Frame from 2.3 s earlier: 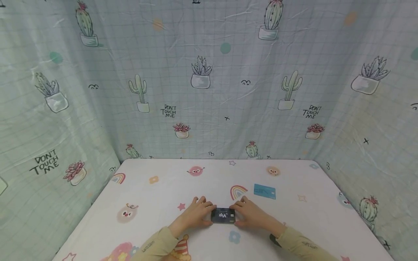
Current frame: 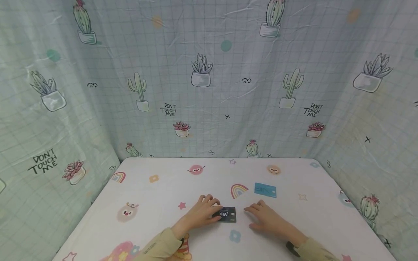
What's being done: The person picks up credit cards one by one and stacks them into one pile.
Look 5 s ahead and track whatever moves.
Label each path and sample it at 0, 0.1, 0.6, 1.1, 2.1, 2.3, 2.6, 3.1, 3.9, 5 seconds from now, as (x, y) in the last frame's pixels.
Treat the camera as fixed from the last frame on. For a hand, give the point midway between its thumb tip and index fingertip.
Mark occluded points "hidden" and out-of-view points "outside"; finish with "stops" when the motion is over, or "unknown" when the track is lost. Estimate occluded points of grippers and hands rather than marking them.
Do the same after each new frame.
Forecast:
left hand: (221, 214) (222, 214) (234, 211) (245, 203) (255, 195) (256, 196) stops
right hand: (245, 219) (246, 218) (254, 215) (262, 210) (271, 195) (271, 194) (270, 194) (269, 196) stops

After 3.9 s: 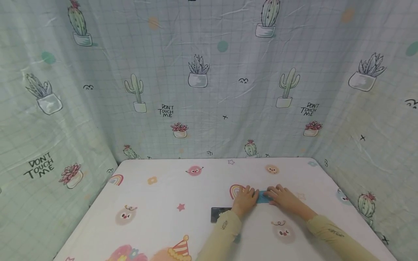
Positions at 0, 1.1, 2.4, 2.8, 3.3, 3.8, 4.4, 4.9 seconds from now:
blue credit card: (263, 196) (264, 196) (266, 197) (265, 198) (265, 200) (262, 203) (258, 206) (250, 210)
left hand: (257, 198) (257, 197) (255, 193) (255, 194) (256, 201) (253, 204) (249, 208) (242, 212)
right hand: (266, 199) (265, 196) (266, 198) (266, 198) (265, 201) (263, 203) (259, 206) (252, 211)

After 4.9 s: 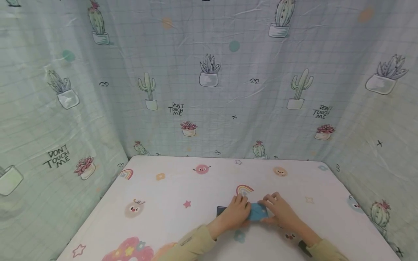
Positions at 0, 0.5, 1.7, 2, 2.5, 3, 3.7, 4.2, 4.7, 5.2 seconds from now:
blue credit card: (257, 212) (250, 215) (236, 216) (233, 214) (230, 211) (229, 213) stops
left hand: (249, 213) (243, 218) (227, 219) (224, 217) (220, 213) stops
right hand: (258, 212) (252, 216) (241, 216) (239, 215) (237, 213) (236, 215) (236, 217) stops

